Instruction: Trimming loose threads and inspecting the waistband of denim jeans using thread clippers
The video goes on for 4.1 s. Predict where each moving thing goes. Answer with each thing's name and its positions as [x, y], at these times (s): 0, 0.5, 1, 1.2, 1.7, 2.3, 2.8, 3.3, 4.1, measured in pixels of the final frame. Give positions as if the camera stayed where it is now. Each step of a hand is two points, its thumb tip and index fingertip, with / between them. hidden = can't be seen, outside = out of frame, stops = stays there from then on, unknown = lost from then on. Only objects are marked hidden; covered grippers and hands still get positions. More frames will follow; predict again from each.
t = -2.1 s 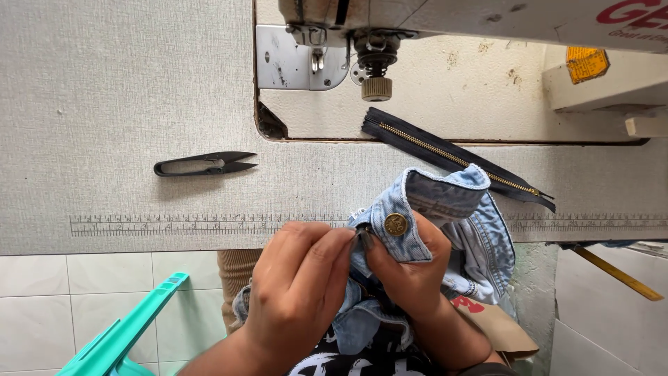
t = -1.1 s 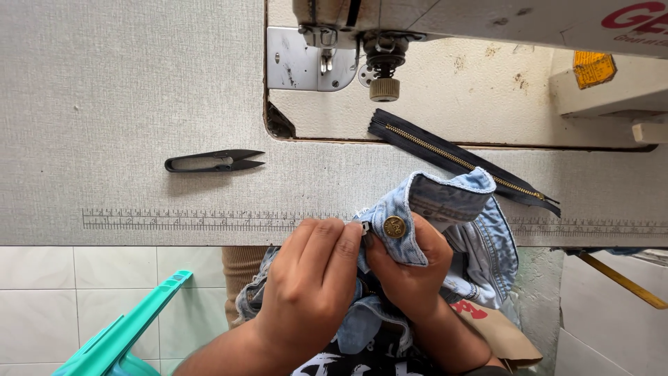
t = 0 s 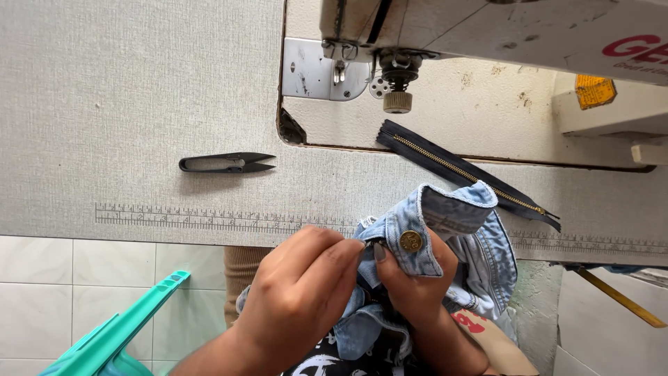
double-edge razor blade: [367, 244] [372, 240] [372, 242] [368, 248] [346, 232] [321, 212] stops
left hand: [355, 251]/[358, 246] [362, 251]/[363, 241] [365, 247]/[362, 244] [360, 251]/[356, 253] [330, 216]/[326, 194] [371, 244]/[360, 253] [360, 246]/[352, 245] [371, 252]/[366, 248] [330, 217]/[304, 202]
right hand: [381, 247]/[397, 260] [380, 247]/[396, 263] [379, 246]/[392, 257] [376, 248]/[389, 257] [387, 248]/[392, 244] [381, 254]/[390, 257] [378, 250]/[388, 253] [386, 250]/[402, 266] [386, 242]/[386, 236]

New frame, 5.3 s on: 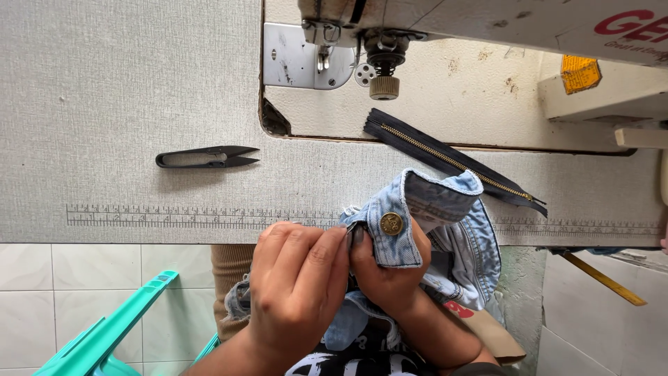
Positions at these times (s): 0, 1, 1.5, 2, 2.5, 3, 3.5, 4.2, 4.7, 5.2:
light blue denim jeans: [401, 249] [402, 249] [408, 240] [415, 246] [415, 232] [421, 244] [407, 228] [409, 254] [402, 253] [406, 267]
double-edge razor blade: [352, 228] [346, 235] [315, 212] [288, 193] stops
left hand: [345, 237]/[342, 231] [343, 242]/[338, 257] [342, 220]/[317, 195] [366, 225]/[346, 244] [360, 224]/[359, 230] [373, 234]/[364, 244] [343, 229]/[340, 211] [330, 243]/[343, 226] [326, 255]/[341, 216] [346, 230]/[351, 204]
right hand: [363, 230]/[374, 245] [365, 233]/[374, 233] [372, 232]/[376, 236] [380, 239]/[399, 250] [384, 233]/[385, 228] [390, 243]/[400, 246] [392, 237]/[391, 221] [329, 334]/[340, 285] [364, 305]/[378, 289] [349, 345]/[354, 339]

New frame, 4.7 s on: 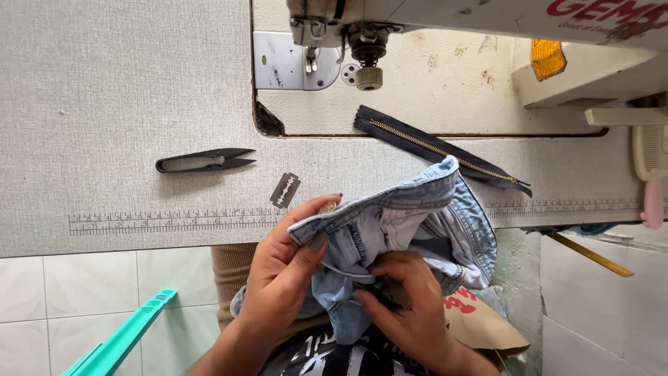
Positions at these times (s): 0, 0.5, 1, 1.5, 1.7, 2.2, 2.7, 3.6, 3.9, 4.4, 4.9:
light blue denim jeans: [397, 235] [402, 248] [360, 266] [352, 271] [407, 272] [404, 255] [403, 258] [403, 251] [402, 249] [402, 243] [400, 242]
black thread clippers: [206, 161] [206, 161] [206, 161] [210, 169] [235, 207] [375, 283] [389, 280] [393, 273] [391, 268] [388, 258] [387, 261]
left hand: [325, 240]/[337, 204] [342, 216]/[345, 193] [323, 196]/[301, 153] [210, 167]/[205, 149] [245, 204]/[229, 200] [396, 288]/[385, 253] [397, 288]/[389, 259] [396, 280]/[383, 246] [398, 270]/[391, 245] [389, 270]/[379, 249] [391, 275]/[378, 244]
right hand: [365, 291]/[377, 275] [353, 330]/[358, 322] [382, 251]/[367, 259] [396, 270]/[380, 253] [501, 339]/[529, 316] [367, 361]/[363, 337] [377, 340]/[376, 323] unknown

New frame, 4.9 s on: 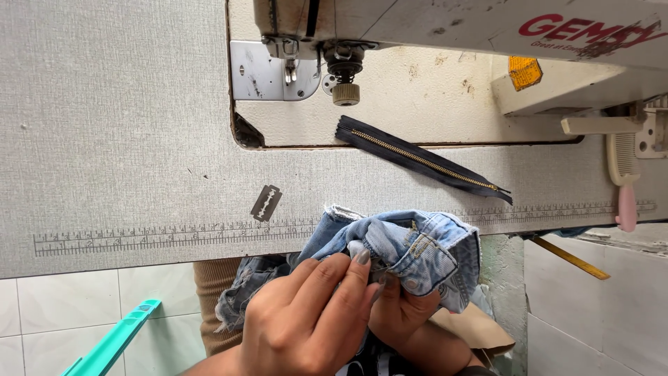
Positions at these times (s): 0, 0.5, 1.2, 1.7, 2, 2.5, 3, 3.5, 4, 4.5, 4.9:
light blue denim jeans: [388, 251] [393, 254] [389, 252] [390, 250] [390, 248] [389, 246] [387, 246] [386, 247] [384, 247] [367, 257] [395, 253]
black thread clippers: [374, 276] [372, 274] [369, 271] [367, 272] [365, 272] [363, 273] [364, 267] [341, 279] [352, 277] [232, 175] [187, 180]
left hand: [377, 292]/[365, 259] [374, 267]/[363, 253] [374, 284]/[360, 257] [378, 273]/[366, 251] [372, 260]/[360, 247] [372, 276]/[365, 249] [367, 277]/[357, 248] [358, 278]/[352, 244] [360, 280]/[354, 254] [244, 175]/[230, 162] [388, 246]/[387, 233]
right hand: [391, 270]/[391, 254] [385, 278]/[390, 262] [390, 271]/[390, 254] [388, 267]/[388, 248] [389, 264]/[388, 248] [390, 264]/[389, 245] [389, 263]/[388, 244] [384, 266]/[385, 250] [384, 263]/[385, 247] [399, 254]/[396, 234] [397, 261]/[393, 242]

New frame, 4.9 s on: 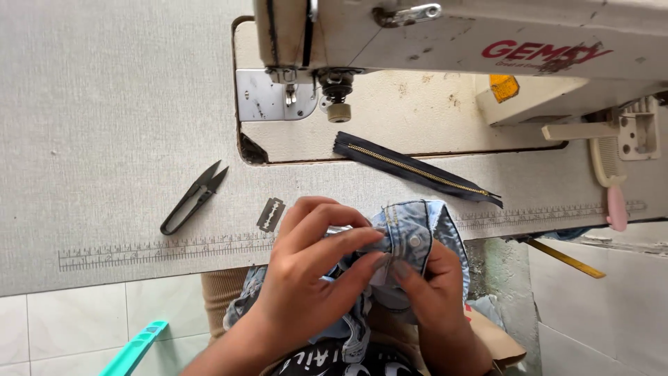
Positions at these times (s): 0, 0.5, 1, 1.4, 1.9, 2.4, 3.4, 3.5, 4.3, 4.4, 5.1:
light blue denim jeans: [388, 256] [394, 264] [407, 259] [397, 271] [387, 276] [383, 264] [371, 249] [364, 255] [363, 265] [363, 265] [393, 284]
left hand: [379, 247]/[377, 235] [379, 253]/[384, 226] [398, 271]/[398, 255] [373, 275]/[373, 261] [366, 261]/[363, 255] [361, 268]/[350, 268] [342, 253]/[334, 245] [333, 241]/[330, 237] [343, 248]/[338, 253] [346, 247]/[343, 251] [404, 261]/[392, 270]
right hand: [393, 265]/[388, 248] [418, 273]/[416, 270] [423, 288]/[413, 265] [409, 257]/[395, 237] [388, 252]/[376, 252] [374, 269]/[375, 260] [363, 256]/[363, 247] [361, 259]/[361, 249] [372, 261]/[360, 246] [370, 257]/[363, 250] [414, 279]/[415, 264]

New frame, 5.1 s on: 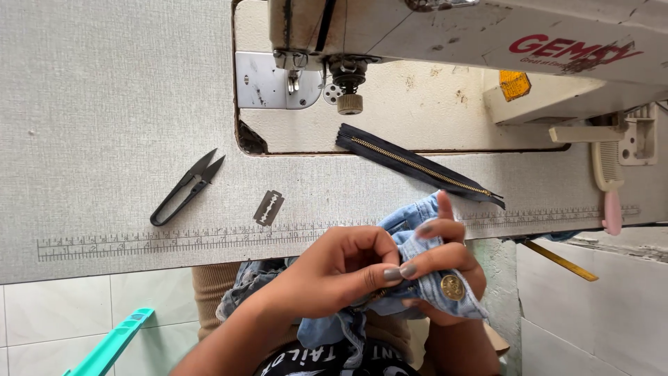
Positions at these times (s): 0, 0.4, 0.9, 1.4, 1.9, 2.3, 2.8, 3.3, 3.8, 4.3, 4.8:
light blue denim jeans: [391, 292] [391, 268] [396, 269] [395, 277] [366, 275] [361, 280] [362, 275] [364, 273] stops
double-edge razor blade: [268, 208] [268, 208] [268, 208] [268, 208] [268, 209] [268, 243] [353, 291] [356, 280] [358, 277] stops
left hand: [404, 269]/[391, 278] [383, 284]/[369, 259] [387, 279]/[380, 275] [401, 288]/[391, 292] [311, 255]/[272, 210] [280, 262]/[273, 243] [337, 303]/[339, 293] [342, 289]/[346, 275] [341, 286]/[347, 268] [341, 281]/[343, 266] [351, 279]/[345, 272]
right hand: [413, 289]/[415, 272] [403, 276]/[407, 255] [405, 285]/[407, 255] [416, 306]/[411, 292] [385, 280]/[391, 264] [383, 290]/[391, 283] [378, 284]/[387, 273] [373, 282]/[377, 266] [369, 282]/[374, 264] [368, 278]/[372, 262] [369, 284]/[370, 265]

